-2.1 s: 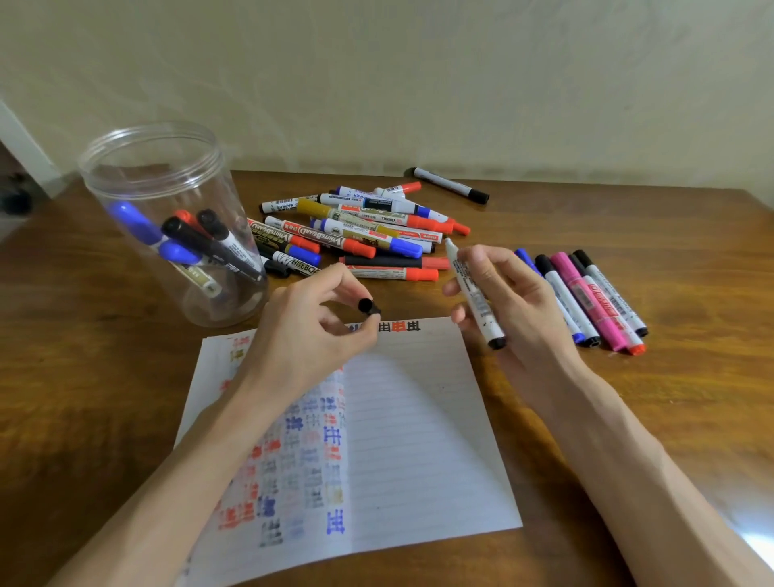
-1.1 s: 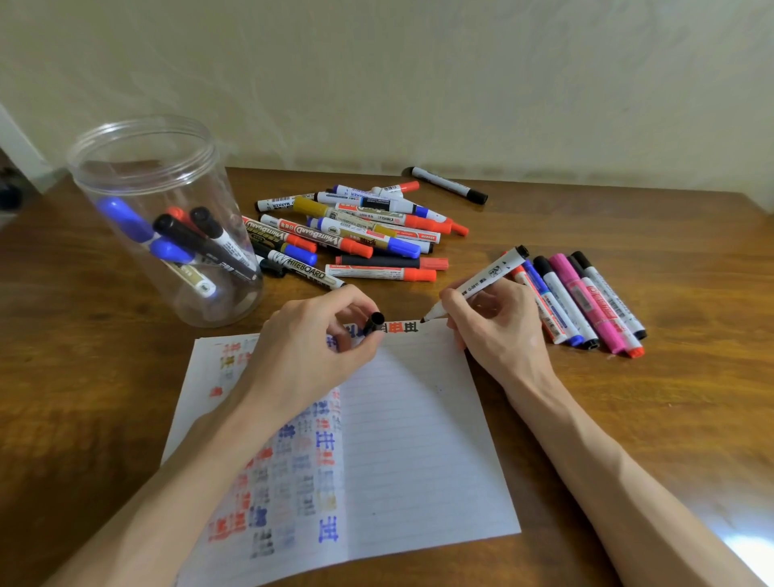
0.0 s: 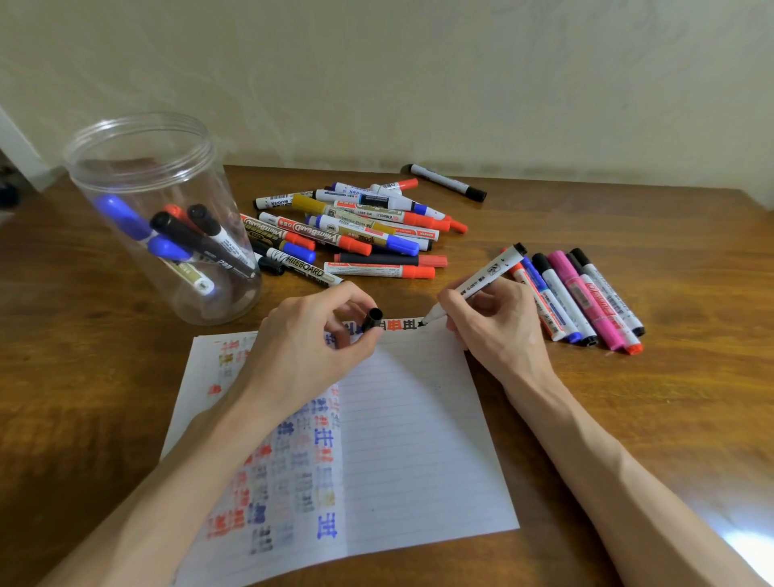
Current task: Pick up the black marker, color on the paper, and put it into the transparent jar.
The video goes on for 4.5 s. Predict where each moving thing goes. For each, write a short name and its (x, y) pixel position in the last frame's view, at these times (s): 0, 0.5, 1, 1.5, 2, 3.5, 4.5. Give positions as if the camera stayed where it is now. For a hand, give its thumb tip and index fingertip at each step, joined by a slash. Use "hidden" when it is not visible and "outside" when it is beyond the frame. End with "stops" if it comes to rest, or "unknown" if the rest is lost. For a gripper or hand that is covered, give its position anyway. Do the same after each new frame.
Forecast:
white marker with black cap: (476, 282) (483, 279) (475, 281) (479, 280) (484, 279) (446, 288) (423, 330)
left hand: (381, 331)/(373, 311) (381, 331)/(375, 311) (382, 331)/(375, 311) (381, 330)/(375, 309) (382, 330)/(376, 309) (396, 334)/(394, 310) (371, 344)/(369, 329)
right hand: (449, 295)/(443, 303) (453, 291)/(449, 298) (446, 290)/(443, 296) (450, 292)/(446, 297) (456, 290)/(452, 298) (428, 292)/(426, 300) (443, 327)/(427, 316)

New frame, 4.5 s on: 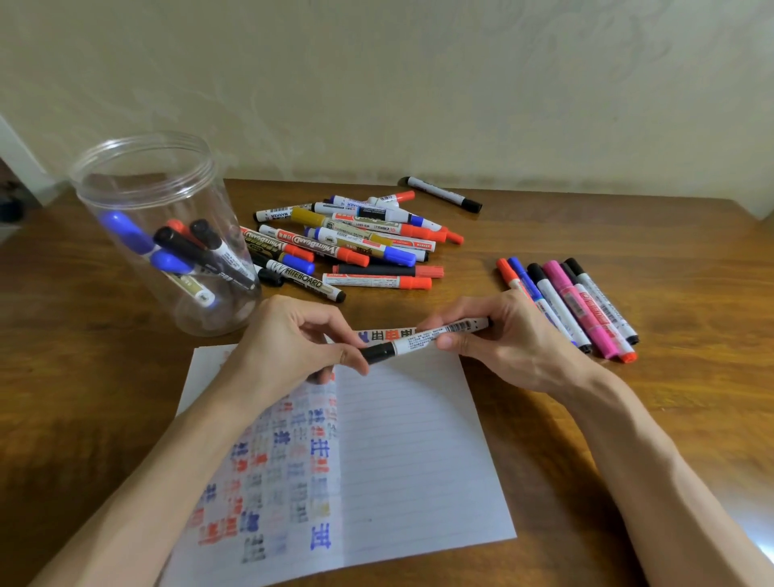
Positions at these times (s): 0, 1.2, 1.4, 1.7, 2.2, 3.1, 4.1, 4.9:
white marker with black cap: (421, 340) (404, 308) (370, 288) (282, 217) (38, 42) (174, 218) (171, 256) (171, 256)
black-capped whiteboard marker with gold label: (299, 278) (299, 278) (299, 278) (299, 278) (299, 278) (299, 278) (309, 281) (419, 297)
left hand: (370, 354)/(368, 340) (358, 301)/(356, 281) (344, 267)/(343, 251) (272, 159)/(255, 126) outside (139, 133)/(136, 120) (330, 298)/(342, 272) (429, 320)/(411, 255)
right hand: (440, 337)/(424, 327) (416, 321)/(408, 293) (397, 326)/(397, 287) (387, 331)/(384, 301) (318, 414)/(308, 370) (316, 414)/(309, 376) (376, 337)/(371, 324) (406, 301)/(403, 290)

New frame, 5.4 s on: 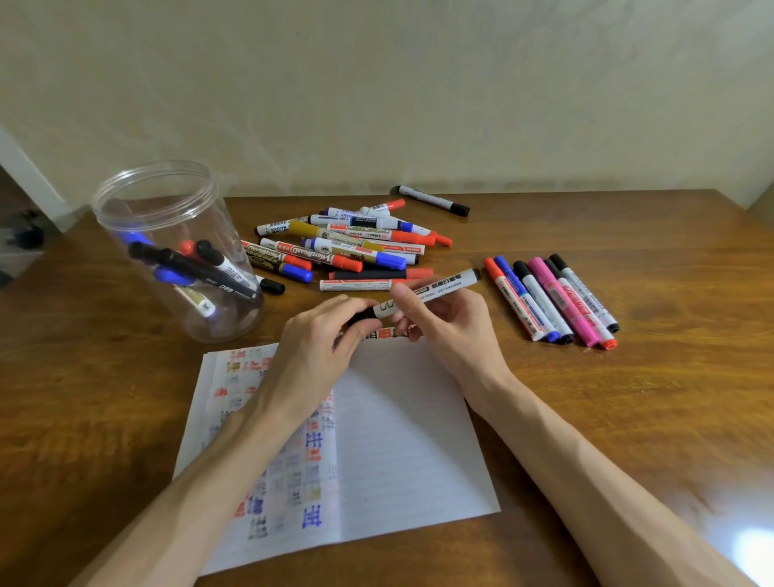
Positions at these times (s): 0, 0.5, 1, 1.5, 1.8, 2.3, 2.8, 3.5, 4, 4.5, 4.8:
black-capped whiteboard marker with gold label: (414, 297) (425, 298) (421, 293) (429, 295) (430, 294) (429, 289) (484, 272) (473, 281) (471, 283) (469, 284) (476, 282)
red-capped marker with red and white label: (514, 299) (514, 299) (514, 299) (514, 299) (514, 299) (514, 299) (481, 282) (482, 296) stops
left hand: (378, 323)/(379, 305) (385, 316)/(389, 341) (386, 327)/(395, 319) (391, 326)/(399, 334) (390, 323)/(399, 335) (387, 321)/(386, 316) (359, 313)/(370, 314) (365, 337)/(367, 329) stops
right hand: (400, 287)/(397, 301) (405, 292)/(404, 306) (401, 296)/(396, 309) (404, 292)/(403, 314) (405, 290)/(404, 312) (407, 282)/(402, 314) (450, 268)/(450, 300) (437, 293)/(442, 300) (435, 298)/(440, 304) (435, 299)/(439, 307) (440, 296)/(444, 307)

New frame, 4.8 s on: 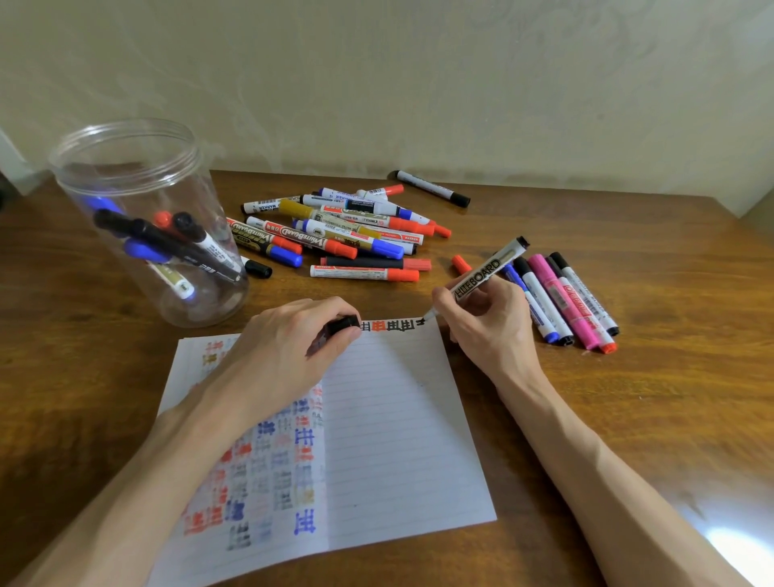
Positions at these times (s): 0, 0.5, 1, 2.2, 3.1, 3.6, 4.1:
black-capped whiteboard marker with gold label: (479, 276) (485, 274) (475, 276) (483, 275) (472, 273) (439, 288) (425, 303)
left hand: (359, 331)/(361, 321) (358, 332)/(360, 320) (358, 331)/(360, 321) (359, 333)/(360, 323) (365, 338)/(367, 315) (366, 333)/(367, 307) (362, 332)/(369, 306)
right hand: (439, 289)/(442, 301) (446, 290)/(451, 305) (434, 287)/(439, 296) (446, 287)/(448, 299) (430, 274)/(431, 281) (406, 299)/(409, 298) (399, 318)/(395, 304)

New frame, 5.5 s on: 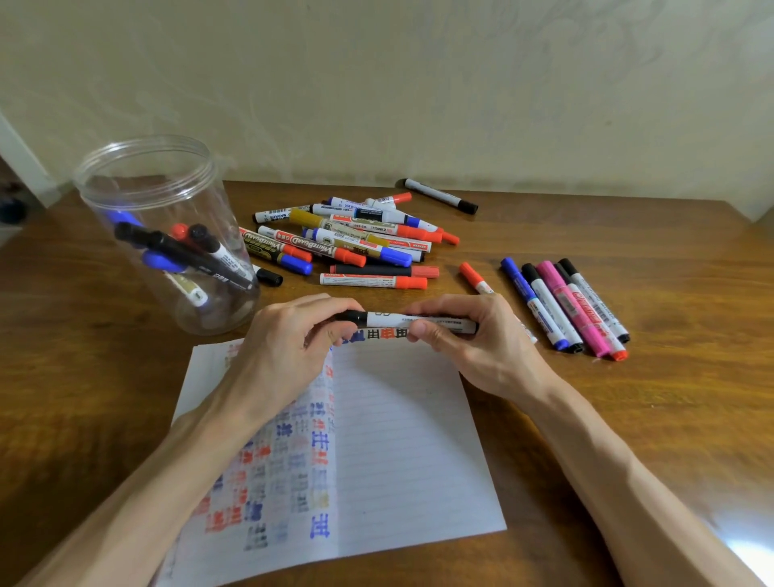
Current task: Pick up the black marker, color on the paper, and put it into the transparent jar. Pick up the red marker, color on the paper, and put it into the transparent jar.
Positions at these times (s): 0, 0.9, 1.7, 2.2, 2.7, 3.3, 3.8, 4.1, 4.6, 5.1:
black-capped whiteboard marker with gold label: (405, 321) (175, 90) (200, 208) (192, 240) stops
white marker with red cap: (374, 281) (374, 281) (374, 281) (374, 281) (370, 288) (358, 312) (398, 288) (404, 287) (420, 295) (430, 296)
left hand: (346, 320)/(361, 298) (101, 10)/(114, 6) (161, 144)/(163, 133) (269, 211)/(289, 201) (370, 298)/(362, 268) (393, 288)/(362, 288) (398, 311)/(395, 250) (393, 310)/(394, 293) (379, 313)/(371, 342) (389, 324)/(388, 333)
right hand: (412, 327)/(403, 316) (299, 411)/(289, 374) (301, 415)/(292, 375) (302, 411)/(297, 370) (395, 317)/(397, 317) (422, 310)/(427, 289) (421, 274)/(410, 297) (436, 265)/(423, 290) (407, 285)/(399, 303) (398, 290)/(390, 323)

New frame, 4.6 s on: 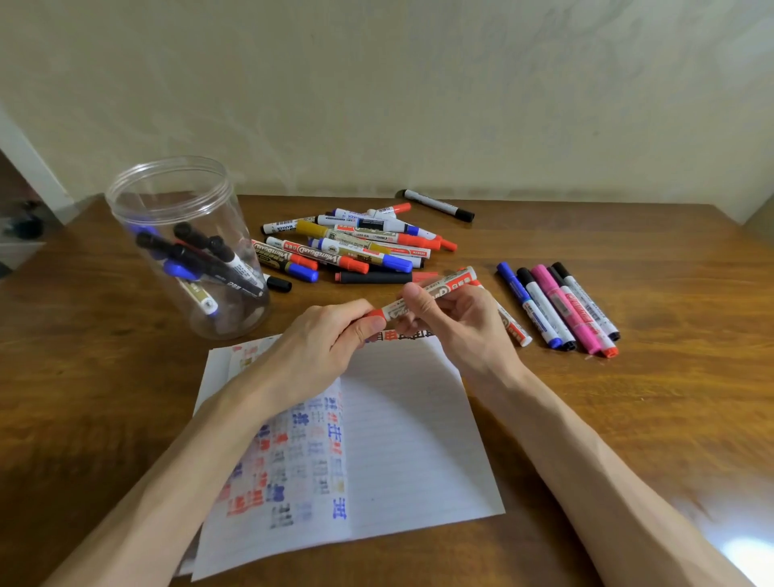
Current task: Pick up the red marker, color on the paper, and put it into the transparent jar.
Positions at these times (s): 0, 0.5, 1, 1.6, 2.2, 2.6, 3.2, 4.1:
white marker with red cap: (421, 297) (430, 297) (442, 292) (413, 289) (396, 310) (388, 314) stops
left hand: (383, 314)/(376, 341) (392, 324)/(392, 333) (358, 341)/(344, 361) (337, 354)/(331, 355) (317, 352)/(313, 353) (315, 347)/(308, 350) (313, 339)/(307, 346) (315, 340)/(310, 341)
right hand: (409, 288)/(401, 305) (400, 292)/(394, 323) (411, 284)/(408, 308) (380, 287)/(379, 299) (367, 321)/(365, 325) (358, 324)/(358, 330) stops

